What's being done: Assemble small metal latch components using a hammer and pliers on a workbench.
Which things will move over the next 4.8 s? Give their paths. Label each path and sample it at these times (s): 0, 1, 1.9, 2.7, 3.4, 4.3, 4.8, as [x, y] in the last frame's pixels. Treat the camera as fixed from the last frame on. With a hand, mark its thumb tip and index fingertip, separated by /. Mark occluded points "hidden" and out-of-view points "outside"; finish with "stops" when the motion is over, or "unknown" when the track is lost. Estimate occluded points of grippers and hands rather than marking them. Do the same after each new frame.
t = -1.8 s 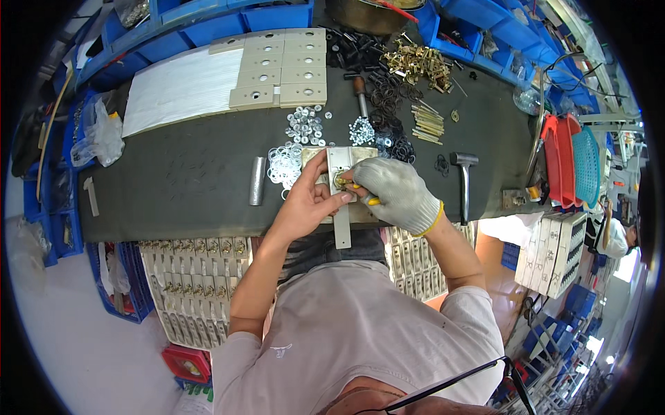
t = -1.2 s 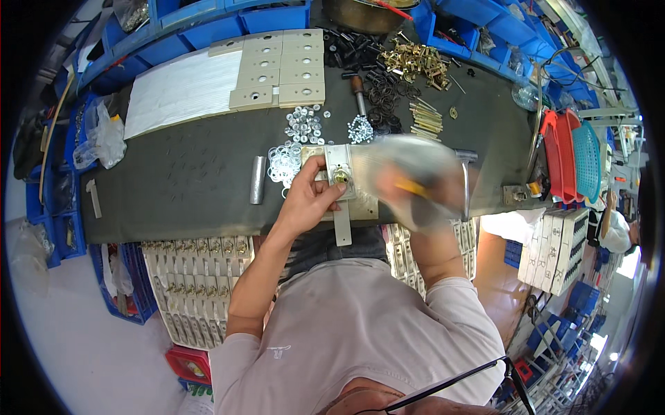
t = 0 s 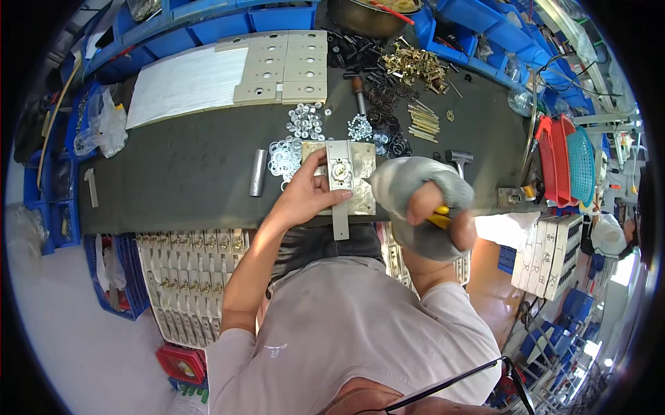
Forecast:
yellow-handled pliers: [437, 216] [419, 164] [426, 165] [419, 186] [416, 183] [415, 187] [414, 169]
left hand: [348, 186]/[339, 156] [340, 180]/[333, 154] [327, 175]/[333, 159] [327, 176]/[331, 158] [329, 175]/[332, 155] [329, 179]/[332, 159] [333, 176]/[336, 156]
right hand: [471, 223]/[408, 223] [459, 158]/[429, 134] [470, 152]/[430, 136] [452, 189]/[432, 165] [434, 186]/[402, 169] [438, 193]/[411, 169] [441, 172]/[421, 160]

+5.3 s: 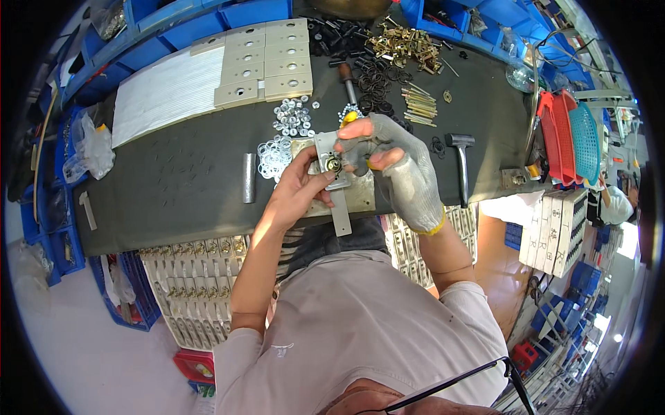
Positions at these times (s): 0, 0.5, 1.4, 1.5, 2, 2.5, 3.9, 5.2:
yellow-handled pliers: [355, 143] [341, 147] [323, 134] [327, 133] [371, 132] [361, 184] [340, 224] [293, 245]
beige latch handle assembly: [335, 182] [337, 183] [337, 184] [335, 184] [335, 181] [325, 165] [254, 182] [210, 220]
left hand: [330, 173]/[330, 151] [331, 175]/[330, 153] [331, 172]/[331, 154] [330, 173]/[328, 153] [330, 173]/[328, 154] [324, 160]/[318, 141] [232, 198]/[248, 172] [183, 228]/[203, 212]
right hand: [384, 142]/[346, 134] [374, 153]/[329, 111] [327, 103]/[320, 148] [336, 91]/[322, 145] [417, 96]/[352, 130] [341, 181]/[339, 178] [313, 237]/[312, 213] [266, 256]/[278, 252]

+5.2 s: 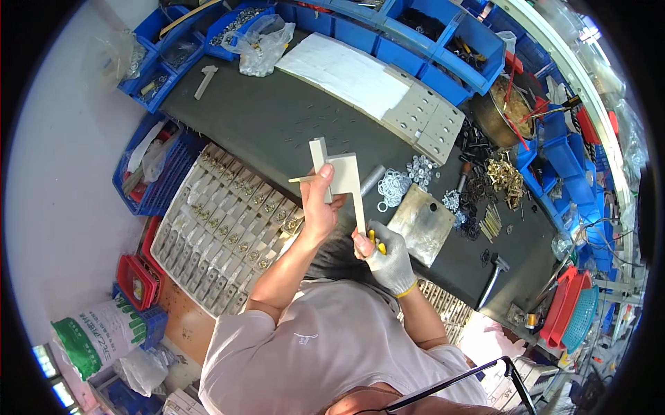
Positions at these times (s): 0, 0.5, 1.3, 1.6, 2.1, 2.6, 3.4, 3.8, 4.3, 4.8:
yellow-handled pliers: [377, 243] [375, 248] [430, 232] [431, 223] [432, 222] [452, 214] [471, 201] [429, 230] [477, 220] [458, 223]
beige latch handle assembly: [341, 178] [341, 185] [186, 172] [178, 195] hidden hidden hidden hidden hidden hidden
beige metal latch handle: hidden hidden hidden hidden hidden [161, 204] [406, 235] [403, 239] [403, 230] [404, 236]
left hand: [322, 164]/[339, 169] [319, 173]/[337, 166] [189, 179]/[187, 172] [181, 202]/[179, 196] [182, 218]/[178, 206] [161, 211]/[152, 202] [414, 233]/[425, 205] [409, 232]/[426, 206] [410, 231]/[417, 201] [409, 233]/[417, 204]
right hand: [355, 235]/[357, 242] [352, 251]/[354, 238] [419, 229]/[412, 218] [432, 206]/[422, 209] [439, 206]/[425, 209] [440, 204]/[435, 210] [456, 199]/[463, 191] [427, 231]/[433, 217] [472, 217]/[475, 213] [455, 222]/[460, 214]

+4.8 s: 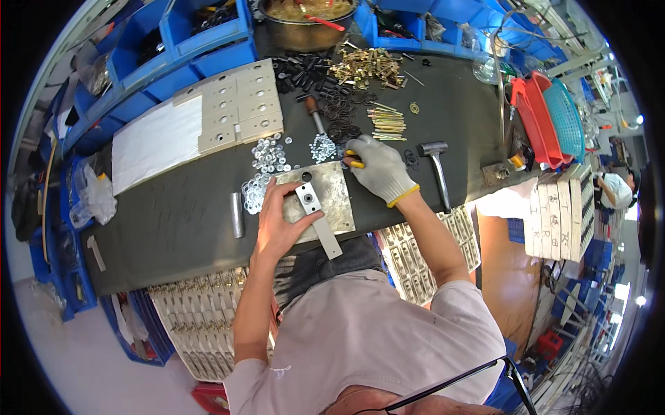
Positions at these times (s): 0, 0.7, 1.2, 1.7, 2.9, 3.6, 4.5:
yellow-handled pliers: [354, 160] [330, 161] [295, 133] [296, 140] [328, 198] [322, 146] [333, 210]
left hand: [317, 215]/[297, 187] [311, 208]/[303, 193] [313, 208]/[303, 195] [314, 208]/[303, 194] [314, 215]/[305, 186] [300, 151]/[302, 144] [304, 186]/[303, 186]
right hand: [350, 161]/[350, 150] [313, 168]/[316, 159] [296, 136]/[300, 131] [293, 144]/[295, 134] [317, 203]/[316, 186] [328, 145]/[319, 138] [322, 208]/[324, 202]

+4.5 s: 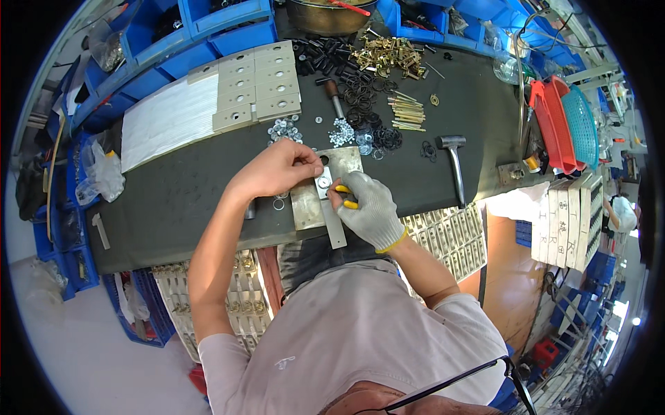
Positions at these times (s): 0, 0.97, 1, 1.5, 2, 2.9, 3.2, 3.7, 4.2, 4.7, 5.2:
yellow-handled pliers: [347, 197] [345, 193] [349, 190] [408, 165] [422, 123] [416, 170] [431, 159] [424, 174] [362, 230] [370, 218] [327, 258]
beige latch base plate with holes: hidden hidden hidden [200, 79] [200, 79] [192, 88] [188, 133] [290, 197] [311, 189] [318, 191] [323, 208]
black spring ring: hidden hidden hidden hidden hidden hidden [394, 171] [368, 166] [308, 184] hidden hidden
left hand: [319, 171]/[317, 171] [307, 180]/[313, 169] [305, 179]/[311, 166] [206, 99]/[198, 82] [203, 84]/[196, 72] [191, 98]/[180, 95] [174, 139]/[192, 125] [271, 191]/[288, 189] [286, 186]/[319, 166] [324, 202]/[320, 175] [336, 234]/[342, 210]
right hand: [336, 194]/[339, 189] [332, 192]/[339, 180] [331, 192]/[339, 178] [426, 160]/[396, 155] [459, 114]/[429, 95] [439, 157]/[417, 157] [462, 151]/[434, 137] [473, 166]/[443, 164] [379, 269]/[368, 231] [381, 227]/[351, 228] [330, 271]/[325, 263]

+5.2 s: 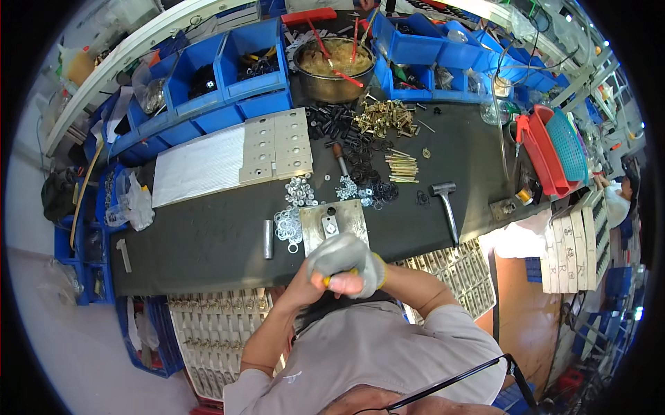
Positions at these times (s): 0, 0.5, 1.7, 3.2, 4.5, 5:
yellow-handled pliers: [328, 280] [357, 261] [362, 242] [411, 185] [351, 243] [358, 218]
beige metal latch handle: [331, 230] [331, 230] [339, 250] [330, 254] stops
beige latch base plate with holes: [328, 249] [332, 263] [333, 221] [324, 222] stops
left hand: [340, 271]/[345, 251] [338, 256]/[342, 243] [324, 208]/[326, 209] [243, 234]/[244, 228] [329, 246]/[333, 243] [317, 241]/[303, 215]
right hand: [330, 289]/[327, 285] [369, 261]/[330, 250] [344, 236]/[351, 240] [404, 182]/[407, 179] [331, 248]/[334, 235] [341, 217]/[341, 211]

